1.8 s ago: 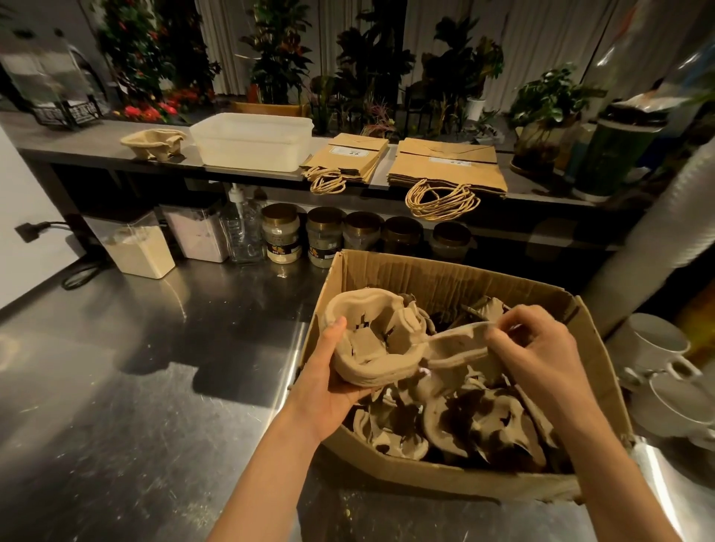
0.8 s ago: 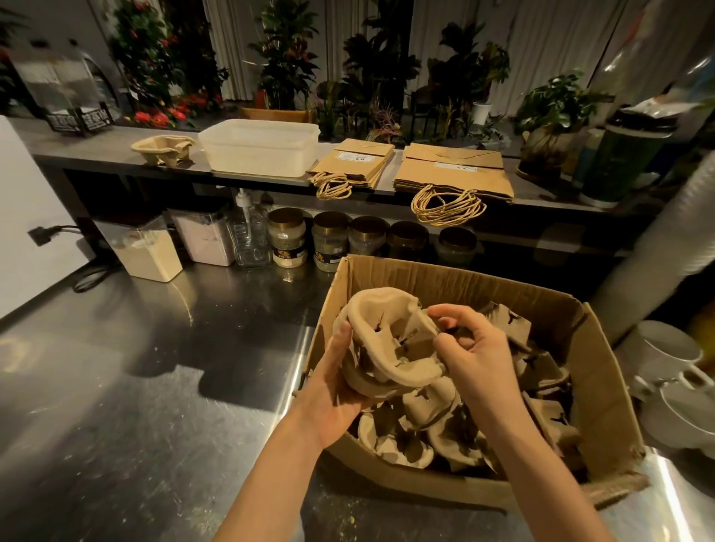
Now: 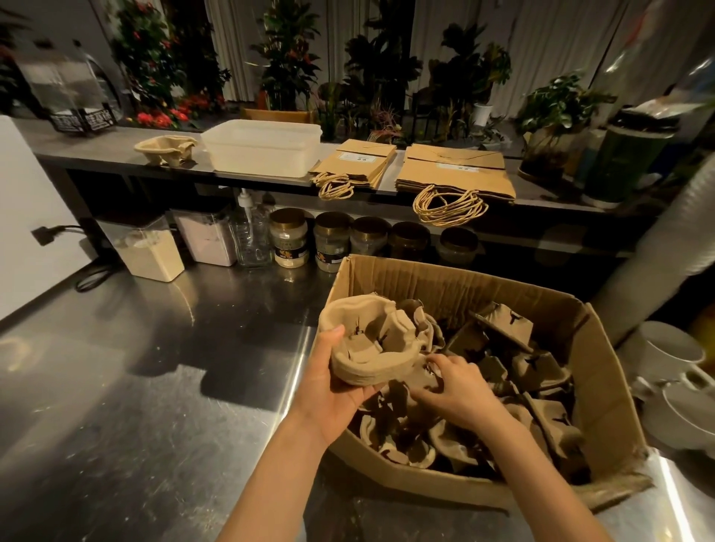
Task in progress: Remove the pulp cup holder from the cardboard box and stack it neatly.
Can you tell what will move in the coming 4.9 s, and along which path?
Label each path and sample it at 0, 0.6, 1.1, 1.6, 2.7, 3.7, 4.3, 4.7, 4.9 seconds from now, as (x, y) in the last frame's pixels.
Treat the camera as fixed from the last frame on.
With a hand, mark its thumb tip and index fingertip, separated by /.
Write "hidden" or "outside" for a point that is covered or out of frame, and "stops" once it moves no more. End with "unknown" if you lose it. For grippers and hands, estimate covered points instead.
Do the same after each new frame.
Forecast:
stack of pulp cup holders: (372, 340) (372, 339) (373, 356) (367, 360) (376, 355) (383, 348) (388, 349) (387, 358) (389, 358)
brown pulp cup holder: (422, 386) (426, 383) (397, 306) (381, 319) (376, 345) hidden hidden hidden hidden
brown pulp cup holder: (455, 443) (455, 443) (455, 443) (455, 443) (455, 443) (458, 406) (478, 308) (391, 343) (389, 350)
left hand: (346, 328)/(359, 312) (346, 329)/(358, 315) (355, 325)/(374, 324) (357, 332)/(380, 330) (366, 334)/(380, 326) (360, 334)/(367, 324) (374, 332)/(376, 324) (354, 326)/(380, 325) (382, 344)/(387, 328)
right hand: (410, 386)/(425, 350) (428, 374)/(431, 350) (414, 342)/(405, 325) (372, 352)/(360, 344) (394, 333)/(390, 319) (471, 377)/(466, 364) (485, 298)/(483, 272) (415, 312)/(398, 280) (415, 316)/(402, 282)

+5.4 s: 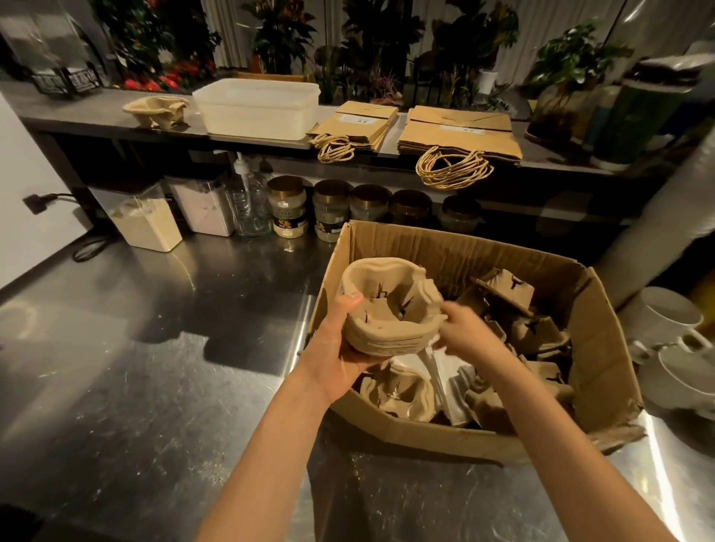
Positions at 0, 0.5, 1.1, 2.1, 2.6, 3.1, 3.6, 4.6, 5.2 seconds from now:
stack of pulp cup holders: (391, 307) (390, 308) (390, 308) (386, 304) (393, 311) (397, 333) (406, 338) (406, 322) (399, 315)
brown pulp cup holder: (398, 393) (397, 395) (397, 393) (464, 299) (475, 253) (408, 300) (413, 322) hidden hidden
brown pulp cup holder: (549, 383) (549, 383) (549, 383) (549, 383) (549, 383) hidden hidden (544, 362) (497, 284)
left hand: (365, 296)/(374, 287) (361, 295)/(371, 284) (362, 297)/(372, 287) (360, 292)/(371, 280) (371, 292)/(381, 287) (365, 284)/(388, 299) (379, 290)/(394, 299) (387, 300)/(397, 298) (373, 295)/(386, 291)
right hand: (427, 314)/(422, 312) (401, 389)/(401, 363) (395, 390)/(400, 359) (482, 294)/(483, 272) (488, 243)/(483, 225) (400, 258)/(376, 242) (396, 276)/(362, 266) (525, 362)/(517, 340) (515, 266)/(519, 233)

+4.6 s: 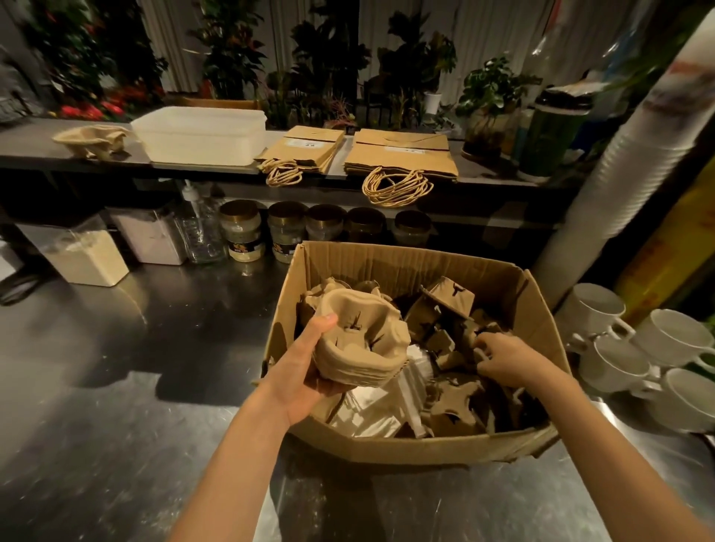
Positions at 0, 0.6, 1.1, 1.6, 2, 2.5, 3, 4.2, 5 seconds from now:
stack of pulp cup holders: (360, 339) (352, 332) (343, 349) (353, 356) (351, 335) (352, 330) (349, 343) (336, 334) (358, 334)
brown pulp cup holder: (492, 363) (435, 295) (386, 315) (355, 344) hidden hidden hidden hidden hidden
brown pulp cup holder: (456, 407) (456, 407) (456, 407) (456, 407) (456, 407) (420, 385) (336, 285) (305, 281) hidden
left hand: (338, 318)/(351, 315) (324, 314)/(338, 310) (335, 314)/(348, 315) (329, 318)/(343, 317) (334, 312)/(344, 313) (326, 312)/(336, 308) (327, 310)/(340, 313) (323, 307)/(323, 302) (346, 323)/(346, 316)
right hand: (477, 365)/(470, 344) (455, 276)/(456, 245) (396, 280)/(383, 265) (343, 310)/(311, 286) (389, 270)/(391, 247) (420, 381)/(414, 371) (367, 316)/(353, 315) (349, 265)/(341, 254) (397, 282)/(423, 256)

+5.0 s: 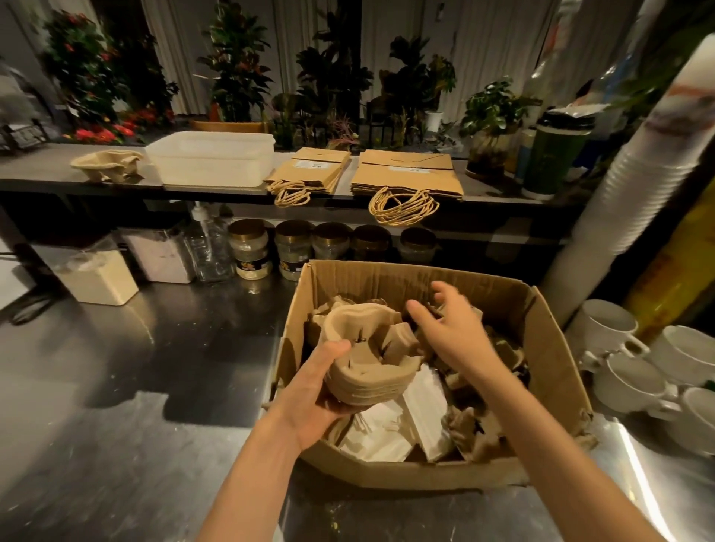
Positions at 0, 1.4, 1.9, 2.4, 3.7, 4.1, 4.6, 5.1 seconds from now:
stack of pulp cup holders: (369, 354) (359, 353) (343, 351) (351, 354) (362, 346) (361, 350) (365, 353) (362, 358)
brown pulp cup holder: hidden (389, 292) (349, 295) (344, 300) hidden hidden hidden hidden
brown pulp cup holder: hidden hidden hidden hidden (461, 378) (452, 362) (419, 320) (362, 325)
left hand: (357, 343)/(356, 335) (345, 335)/(341, 323) (329, 333)/(330, 330) (324, 324)/(338, 321) (345, 337)/(339, 326) (344, 342)/(340, 328) (354, 340)/(339, 327) (328, 334)/(345, 321)
right hand: (407, 301)/(432, 274) (424, 300)/(424, 281) (367, 337)/(353, 329) (373, 292)/(372, 263) (444, 390)/(455, 387) (455, 358)/(454, 353) (412, 272)/(418, 258) (367, 310)/(373, 270)

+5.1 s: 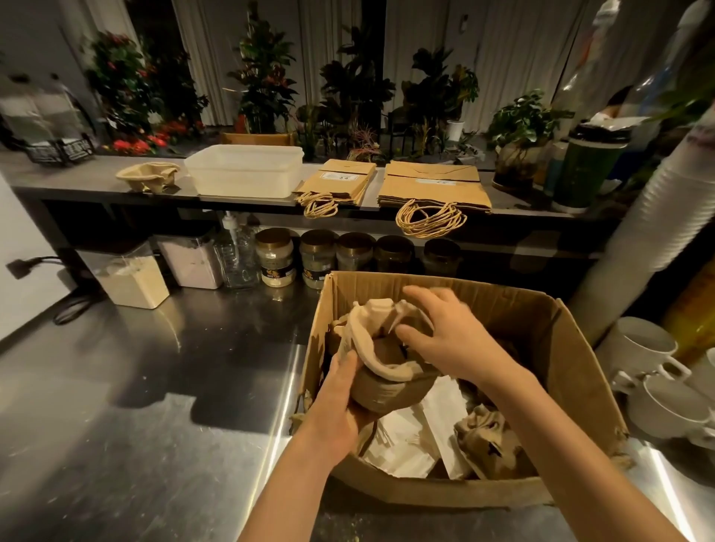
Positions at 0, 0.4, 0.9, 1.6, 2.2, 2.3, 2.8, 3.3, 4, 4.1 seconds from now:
stack of pulp cup holders: (389, 371) (393, 368) (394, 362) (395, 362) (388, 361) (387, 372) (378, 375) (387, 362) (376, 364) (376, 364)
brown pulp cup holder: (488, 441) (488, 441) (492, 444) (491, 402) (459, 313) (422, 328) (404, 334) (442, 294) (401, 315) (400, 314)
left hand: (356, 347)/(371, 333) (369, 345)/(375, 337) (362, 344)/(371, 336) (364, 344)/(372, 338) (362, 342)/(360, 338) (367, 343)/(365, 336) (378, 345)/(363, 334) (369, 345)/(361, 340) (361, 339)/(357, 334) (359, 340)/(356, 333)
right hand: (394, 323)/(399, 283) (407, 326)/(414, 296) (484, 469)/(469, 419) (478, 402)/(483, 384) (471, 295)/(454, 295) (443, 305)/(438, 298) (377, 385)/(398, 301) (404, 316)/(450, 278) (417, 316)/(437, 309) (419, 314)/(435, 306)

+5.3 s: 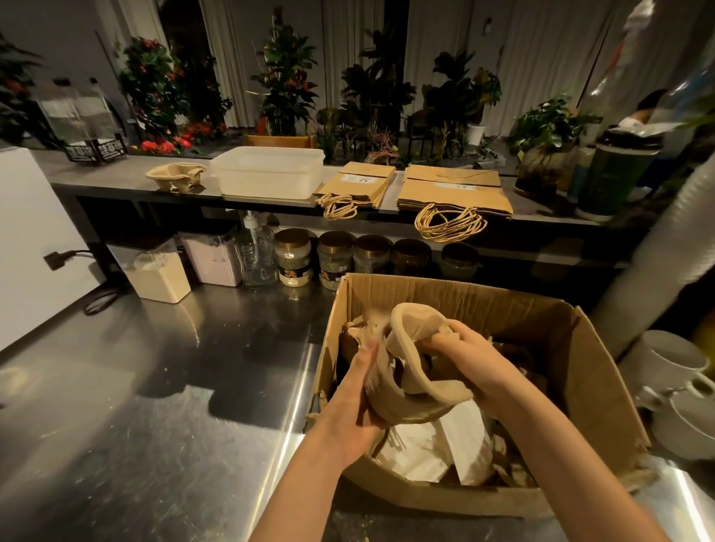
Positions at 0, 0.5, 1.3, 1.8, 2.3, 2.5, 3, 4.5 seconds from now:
stack of pulp cup holders: (400, 380) (418, 380) (417, 369) (372, 302) (216, 206) (168, 173) (127, 121) (124, 149)
left hand: (377, 341)/(387, 344) (410, 358)/(398, 327) (390, 348)/(386, 332) (348, 292)/(347, 287) (206, 202)/(219, 206) (158, 164)/(171, 172) (120, 112)/(124, 119) (242, 262)/(251, 260)
right hand: (416, 335)/(419, 323) (423, 342)/(436, 328) (428, 340)/(434, 336) (399, 282)/(401, 286) (262, 206)/(271, 211) (214, 171)/(226, 183) (163, 112)/(173, 128) (311, 264)/(314, 257)

